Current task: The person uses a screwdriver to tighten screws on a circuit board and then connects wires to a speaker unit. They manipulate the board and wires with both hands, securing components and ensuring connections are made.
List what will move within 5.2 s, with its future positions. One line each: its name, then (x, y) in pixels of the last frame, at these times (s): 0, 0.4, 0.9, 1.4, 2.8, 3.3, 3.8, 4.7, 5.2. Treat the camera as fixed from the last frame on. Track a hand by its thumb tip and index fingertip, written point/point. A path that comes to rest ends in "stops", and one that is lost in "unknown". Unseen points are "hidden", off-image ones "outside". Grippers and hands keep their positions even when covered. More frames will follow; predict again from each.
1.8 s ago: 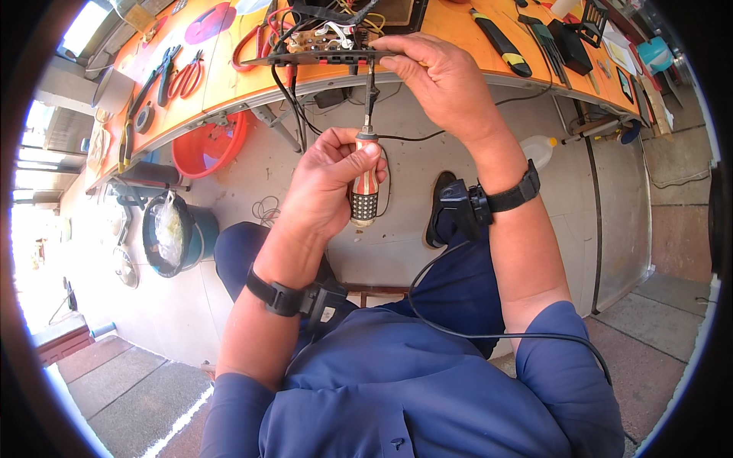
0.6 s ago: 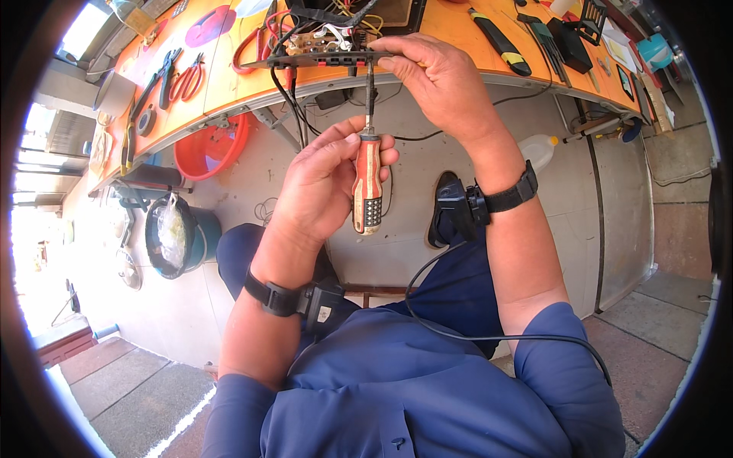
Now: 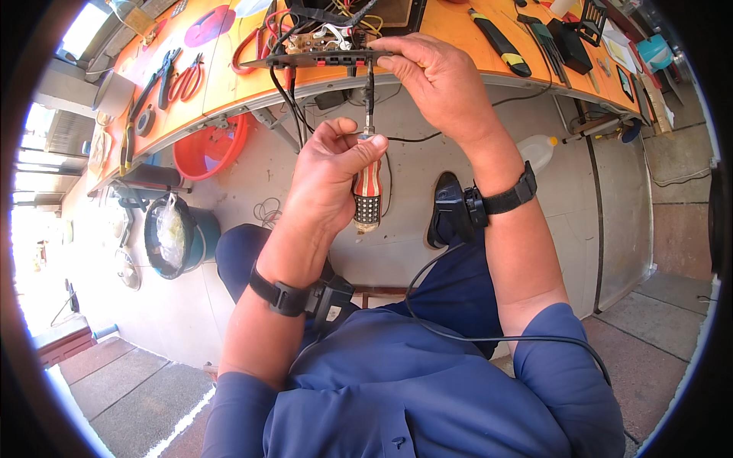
screwdriver with stars-and-stripes handle: (368, 175) (367, 169) (364, 172) (339, 192) (318, 169) (319, 169) (325, 176) (319, 174) (323, 167)
left hand: (374, 137)/(358, 124) (357, 130)/(365, 119) (367, 137)/(357, 121) (334, 157)/(341, 145) (304, 135)/(321, 123) (302, 134)/(321, 119) (328, 134)/(320, 125) (321, 138)/(327, 125) (312, 137)/(323, 120)

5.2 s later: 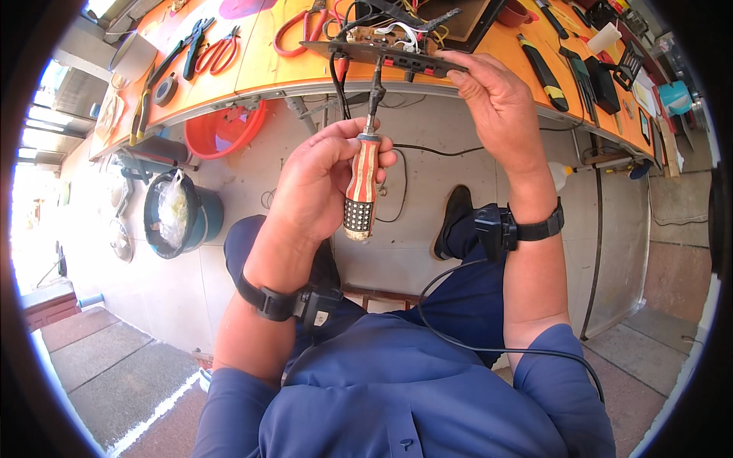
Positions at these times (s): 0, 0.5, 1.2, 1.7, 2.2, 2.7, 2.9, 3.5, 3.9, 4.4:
left hand: (360, 138)/(371, 121) (374, 144)/(365, 123) (358, 136)/(360, 120) (369, 145)/(353, 128) (354, 134)/(358, 121) (366, 140)/(348, 127) (369, 140)/(356, 127) (353, 133)/(363, 123) (367, 139)/(352, 126) (374, 141)/(349, 137)

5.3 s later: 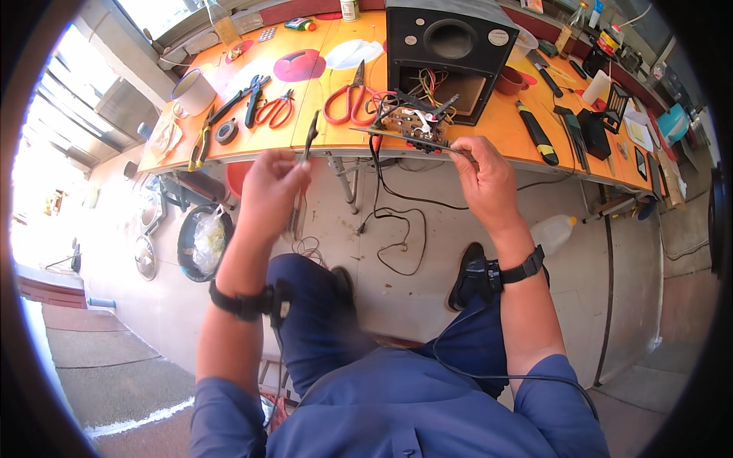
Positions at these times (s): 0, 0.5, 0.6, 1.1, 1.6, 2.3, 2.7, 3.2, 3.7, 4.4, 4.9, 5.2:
screwdriver with stars-and-stripes handle: (301, 189) (325, 88) (329, 85) (326, 87) (322, 94) stops
black speaker panel with circuit board and cables: (410, 135) (406, 142) (406, 143) (407, 149) (411, 145) (426, 130) (429, 115) (424, 112) (427, 117) (438, 122) (444, 131) (444, 131)
left hand: (306, 166)/(295, 159) (329, 96)/(318, 87) (331, 92)/(321, 84) (326, 87)/(315, 78) (312, 110)/(300, 100) (368, 145)/(359, 126) (390, 136)/(388, 120) (390, 123)/(386, 111) (388, 106)/(387, 99) (407, 102)/(410, 93) (417, 115)/(432, 105) (406, 117)/(408, 108)
right hand: (453, 155)/(458, 147) (455, 163)/(458, 154) (456, 165)/(458, 156) (457, 173)/(458, 159) (458, 167)/(460, 154) (481, 148)/(483, 142) (479, 149)/(477, 143) (466, 156)/(463, 149) (438, 166)/(435, 159) (459, 157)/(448, 154) (492, 154)/(464, 148) (495, 155)/(453, 157)

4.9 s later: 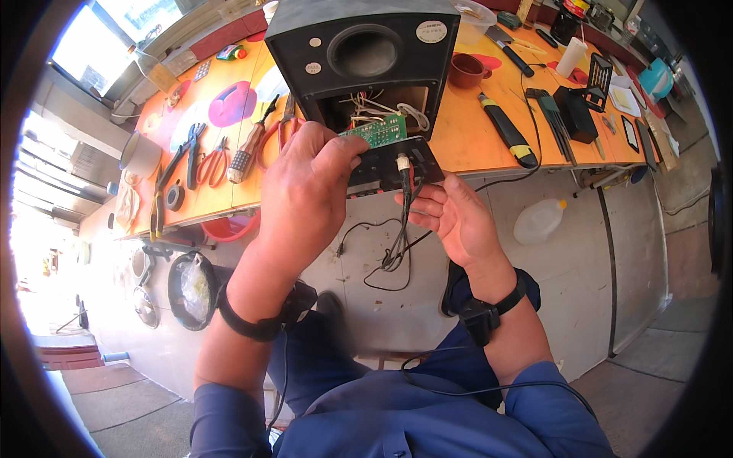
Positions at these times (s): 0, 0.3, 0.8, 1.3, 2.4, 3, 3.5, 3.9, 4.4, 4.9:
black speaker panel with circuit board and cables: (387, 163) (389, 160) (387, 162) (402, 178) (366, 153) (402, 161) (391, 154) (384, 159) (384, 161) (380, 149)
left hand: (346, 158)/(359, 144) (335, 160)/(335, 150) (347, 185)/(342, 162) (340, 211)/(343, 195) (322, 181)/(318, 165) (368, 204)/(364, 186) (340, 187)/(335, 172) (339, 186)/(335, 177) (336, 187)/(336, 177) (335, 172)/(336, 163)
right hand: (452, 174)/(421, 169) (458, 173)/(410, 181) (438, 186)/(420, 174) (457, 153)/(453, 143) (426, 175)/(417, 158) (461, 145)/(456, 138) (450, 138)/(444, 129) (434, 143)/(437, 120) (439, 149)/(443, 115) (443, 127)/(437, 109)

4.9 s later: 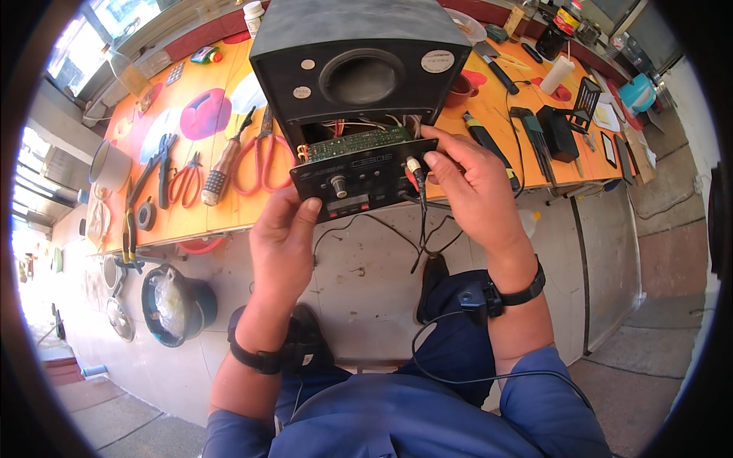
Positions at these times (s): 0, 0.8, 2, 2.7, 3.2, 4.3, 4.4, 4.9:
black speaker panel with circuit board and cables: (365, 175) (376, 169) (381, 167) (379, 167) (376, 167) (354, 165) stops
left hand: (317, 198)/(318, 188) (320, 193)/(313, 172) (324, 190)/(320, 154) (324, 190)/(315, 142) (320, 190)/(313, 148) (292, 180)/(287, 160) stops
right hand: (432, 155)/(425, 133) (445, 150)/(430, 138) (454, 155)/(444, 150) (454, 157)/(447, 153) (450, 159)/(443, 154) (420, 163)/(417, 144) (422, 160)/(417, 140) (423, 169)/(414, 136)

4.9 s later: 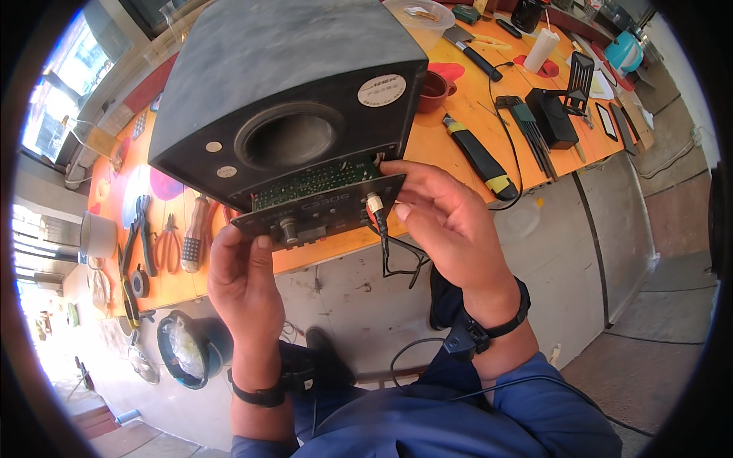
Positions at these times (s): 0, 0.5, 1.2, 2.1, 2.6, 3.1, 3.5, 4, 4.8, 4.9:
black speaker panel with circuit board and cables: (320, 212) (316, 210) (310, 211) (304, 209) (301, 201) (302, 193) (309, 201) (314, 198) (313, 189) (313, 189)
left hand: (262, 242)/(247, 220) (260, 241)/(245, 220) (252, 243)/(241, 225) (240, 240)/(232, 226) (250, 238)/(238, 226) (249, 227)/(237, 217) (264, 233)/(246, 228) (268, 230)/(248, 226) (268, 215)/(241, 220) (269, 217)/(242, 220)
right hand: (399, 209)/(384, 170) (406, 219)/(382, 183) (397, 229)/(372, 174) (390, 192)/(392, 183) (384, 187)/(391, 177) (387, 182)/(392, 173) (391, 187)/(396, 177) (392, 187)/(398, 175) (393, 170)/(406, 161) (392, 172)/(405, 161)

